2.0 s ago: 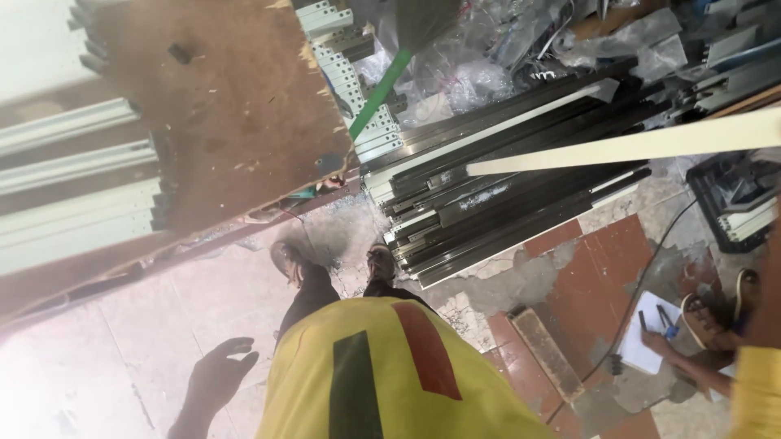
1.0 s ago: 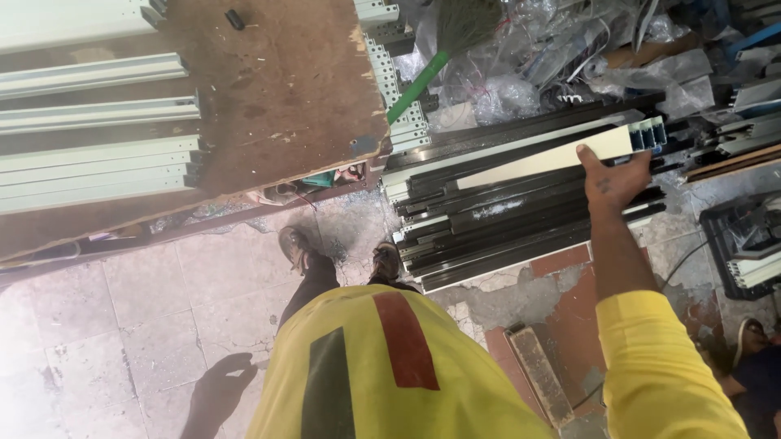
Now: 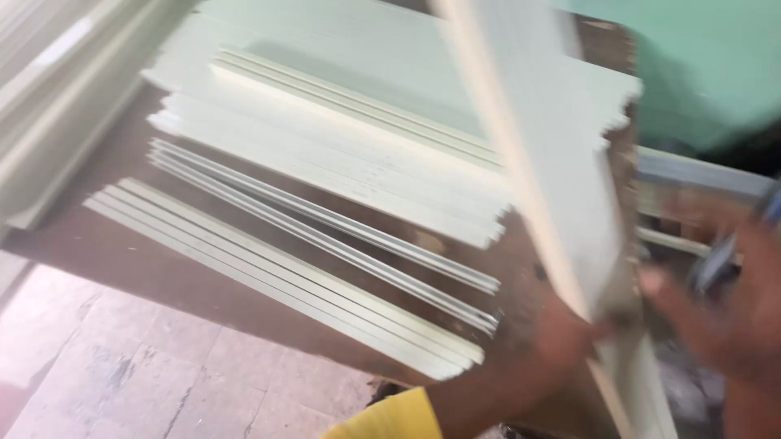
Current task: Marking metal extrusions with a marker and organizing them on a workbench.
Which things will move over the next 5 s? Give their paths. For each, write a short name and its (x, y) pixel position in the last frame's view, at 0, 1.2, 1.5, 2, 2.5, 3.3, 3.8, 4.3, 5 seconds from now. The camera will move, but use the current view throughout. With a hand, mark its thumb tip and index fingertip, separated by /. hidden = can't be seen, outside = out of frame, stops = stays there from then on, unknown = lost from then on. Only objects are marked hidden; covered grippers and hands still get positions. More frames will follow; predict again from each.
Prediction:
black marker pen: hidden (542, 184) (507, 276) (567, 295) (552, 298) (535, 284) (547, 275) (524, 294) (506, 284)
small metal template bracket: hidden (442, 235) (467, 279) (533, 291) (519, 295) (503, 285) (489, 275) stops
narrow white metal channel: (320, 238) (320, 238) (313, 230) (313, 208) stops
narrow white metal channel: (299, 265) (299, 265) (299, 265) (296, 239) (309, 229) (315, 222) stops
left hand: (619, 316)/(598, 271) (390, 202)/(396, 187) (422, 261)/(430, 248) (438, 271)/(439, 260) (462, 281)/(462, 263) (454, 273)/(463, 265) (490, 292)/(503, 263) (483, 297)/(497, 271) (486, 292)/(496, 272)

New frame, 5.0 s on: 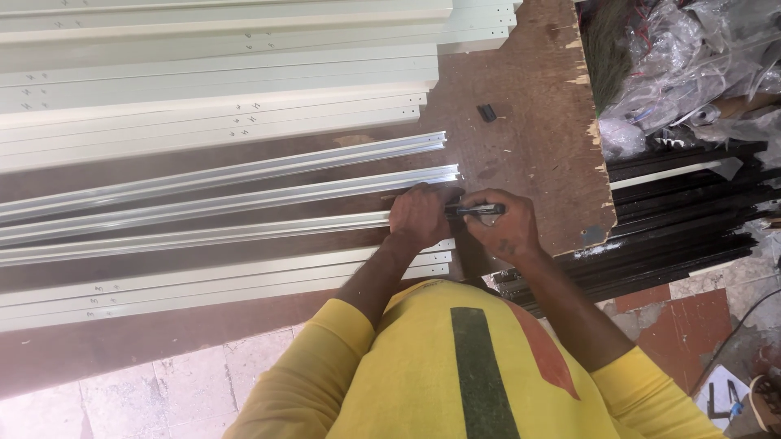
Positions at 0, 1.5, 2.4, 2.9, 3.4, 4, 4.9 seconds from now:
black marker pen: (477, 210) (498, 213) (515, 198) (462, 186) (429, 182) (385, 176) (468, 212)
narrow white metal channel: (227, 234) (216, 237) (215, 235) (173, 248) (181, 208) stops
narrow white metal channel: (227, 272) (227, 272) (227, 272) (227, 272) (227, 272) outside (186, 233)
left hand: (457, 222)/(458, 195) (451, 228)/(455, 194) (451, 228)/(455, 192) (334, 211)/(337, 178) (78, 279)/(57, 259) (255, 226)/(258, 211) (386, 229)/(390, 207)
right hand: (467, 217)/(467, 202) (477, 211)/(484, 200) (487, 203)/(487, 192) (452, 197)/(468, 172) (296, 152)/(287, 125) (375, 183)/(375, 161) (456, 221)/(460, 207)

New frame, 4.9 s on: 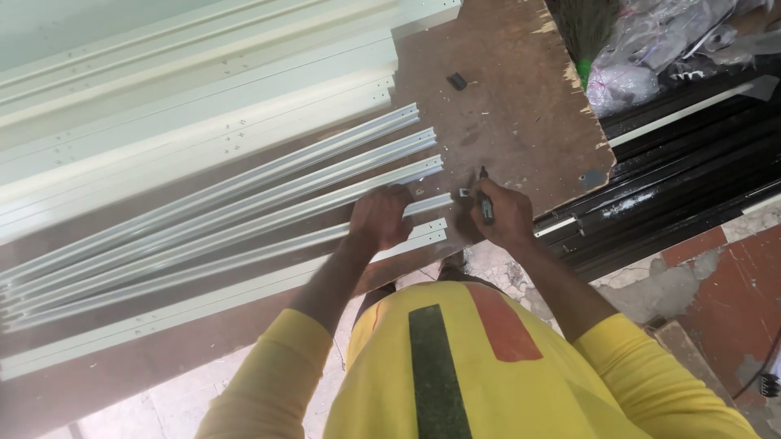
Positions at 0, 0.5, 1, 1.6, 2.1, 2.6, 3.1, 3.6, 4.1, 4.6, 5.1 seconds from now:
black marker pen: (484, 196) (462, 198) (460, 206) (458, 200) (447, 202) (454, 197) (521, 192) (476, 199) (459, 201) stops
small metal template bracket: (463, 193) (444, 200) (425, 206) (429, 208) (428, 207) (429, 207) (496, 195) (451, 206) (437, 211) (427, 213) (424, 218)
narrow white metal channel: (229, 261) (226, 266) (223, 271) (216, 271) (214, 272) (226, 269) (218, 259) stops
left hand: (408, 226)/(408, 205) (400, 218)/(403, 208) (437, 219)/(428, 186) (435, 217)/(435, 188) (425, 213)/(433, 192) (428, 217)/(432, 187) (403, 237)/(399, 226) (398, 251)/(394, 213) (407, 228)/(408, 216) (436, 224)/(430, 192) (431, 236)/(428, 201)
right hand: (474, 207)/(476, 193) (460, 214)/(453, 194) (449, 216)/(449, 203) (445, 201)/(447, 194) (440, 211)/(435, 197) (443, 209)/(443, 192) (503, 203)/(510, 188) (465, 214)/(467, 199) (456, 224)/(449, 203) (449, 220)/(447, 201) (445, 208)/(448, 202)

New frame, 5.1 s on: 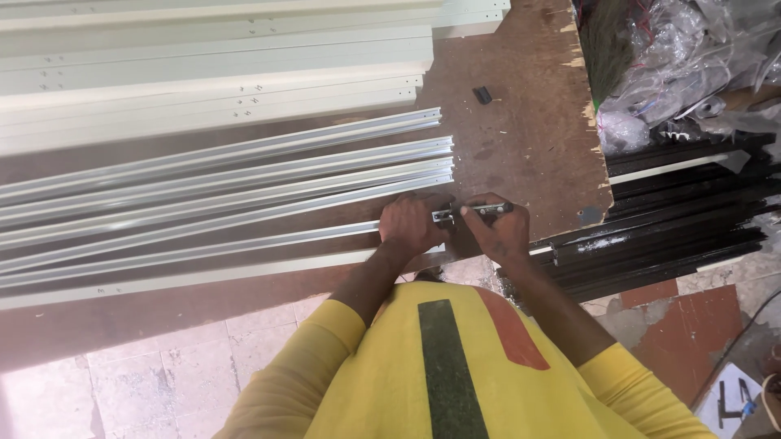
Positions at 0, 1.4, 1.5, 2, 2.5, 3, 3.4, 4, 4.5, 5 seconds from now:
black marker pen: (481, 210) (521, 200) (544, 201) (492, 215) (475, 217) (483, 223) (458, 226) (466, 218) (554, 186) (476, 214)
small metal template bracket: (442, 216) (500, 196) (524, 195) (480, 215) (460, 219) (444, 226) (437, 230) (439, 227) (542, 173) (542, 173)
narrow white metal channel: (227, 222) (227, 222) (227, 222) (227, 222) (227, 222) (227, 222) (227, 222) (227, 222) (210, 229) (239, 225)
narrow white metal channel: (226, 248) (223, 235) (225, 232) (225, 232) (225, 232) (225, 232) (225, 232) (225, 232) (210, 239) (239, 236)
narrow white metal channel: (223, 276) (223, 276) (223, 276) (229, 264) (234, 257) (230, 263) (226, 264) (214, 261) (210, 250) (238, 247)
left hand: (446, 234)/(448, 200) (425, 219)/(435, 198) (423, 239)/(425, 212) (424, 247)/(425, 223) (427, 233)/(431, 213) (448, 238)/(449, 207) (437, 234)/(447, 210) (444, 239)/(446, 205) (385, 219)/(388, 178) (306, 239)/(302, 190)
right hand: (465, 209)/(469, 204) (500, 210)/(520, 186) (522, 211)/(542, 188) (479, 229)/(488, 209) (470, 236)/(471, 211) (468, 223)/(471, 215) (456, 234)/(451, 217) (459, 228)/(459, 210) (517, 191)/(535, 175) (449, 220)/(466, 202)

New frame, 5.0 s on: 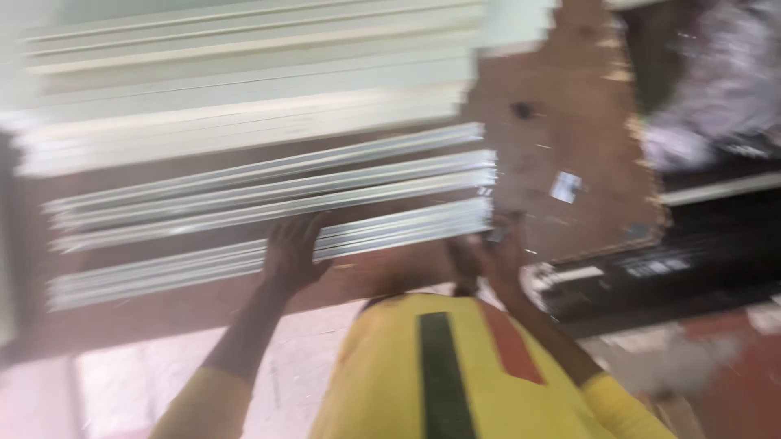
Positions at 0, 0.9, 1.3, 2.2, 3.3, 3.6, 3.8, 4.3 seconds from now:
black marker pen: (500, 232) (475, 209) (434, 216) (475, 231) (434, 153) (426, 154) (432, 155) (596, 156)
small metal template bracket: (565, 187) (565, 187) (565, 187) (565, 187) (565, 187) (565, 187) (565, 187) (558, 172)
narrow white metal channel: (262, 168) (262, 168) (262, 168) (243, 189) hidden hidden hidden hidden
narrow white metal channel: (271, 191) (271, 191) (271, 191) (243, 196) hidden hidden hidden hidden
narrow white metal channel: (273, 212) (273, 212) (273, 212) (242, 204) hidden hidden hidden hidden
narrow white metal channel: (271, 248) (288, 227) (288, 227) (228, 217) hidden hidden hidden hidden
narrow white metal channel: (271, 257) (266, 240) (263, 230) (258, 212) hidden hidden hidden hidden
narrow white metal channel: (271, 267) hidden hidden (267, 216) hidden hidden hidden hidden
bundle of flat white extrusions: hidden (133, 171) (222, 261) (262, 262) (269, 267) (269, 267) (280, 242) (257, 234)
bundle of ridged cream extrusions: hidden hidden hidden hidden (219, 216) (244, 212) (263, 215) (248, 197)
left hand: (333, 259)/(328, 213) (42, 146)/outside (130, 307)/(173, 242) (304, 219)/(301, 155) (142, 238)/(182, 200) (375, 280)/(358, 207) (388, 259)/(369, 186) (425, 238)/(426, 211)
right hand: (472, 238)/(490, 220) (451, 222)/(457, 194) (420, 257)/(416, 211) (448, 250)/(452, 211) (427, 215)/(413, 157) (417, 214)/(409, 158) (432, 201)/(422, 162) (563, 168)/(571, 152)

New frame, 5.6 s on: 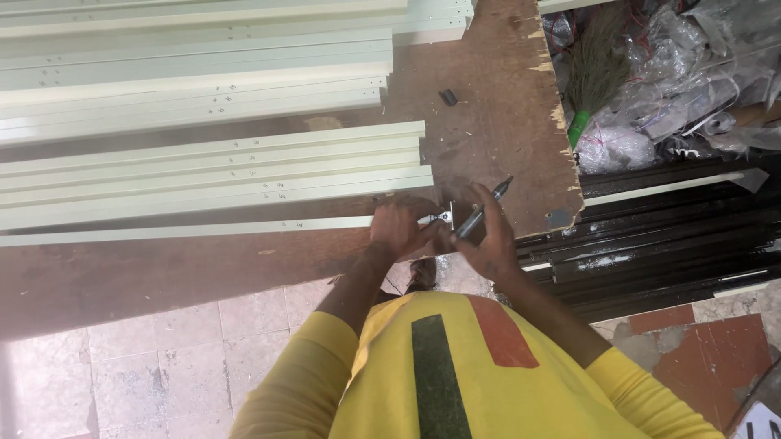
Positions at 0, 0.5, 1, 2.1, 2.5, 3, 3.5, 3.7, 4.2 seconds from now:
black marker pen: (483, 209) (472, 215) (460, 215) (492, 201) (459, 203) (483, 209) (465, 209) (477, 204) (468, 211)
small metal template bracket: (444, 217) (441, 219) (435, 221) (465, 200) (437, 203) (445, 199) (439, 205) stops
flat white metal strip: (220, 204) (220, 204) (220, 204) (191, 207) (221, 195) (231, 208) (233, 205) (230, 208) (225, 208)
left hand: (441, 226)/(437, 214) (439, 228)/(434, 216) (434, 230)/(432, 216) (390, 190)/(387, 175) (443, 214)/(443, 197) (442, 214)/(442, 204) (442, 220)/(442, 206) stops
right hand: (450, 241)/(479, 186) (461, 212)/(466, 209) (454, 224)/(450, 210) (475, 208)/(484, 194) (451, 223)/(454, 200) (470, 203)/(474, 199) (454, 216)/(455, 203) (457, 206)/(471, 204) (451, 215)/(458, 203)

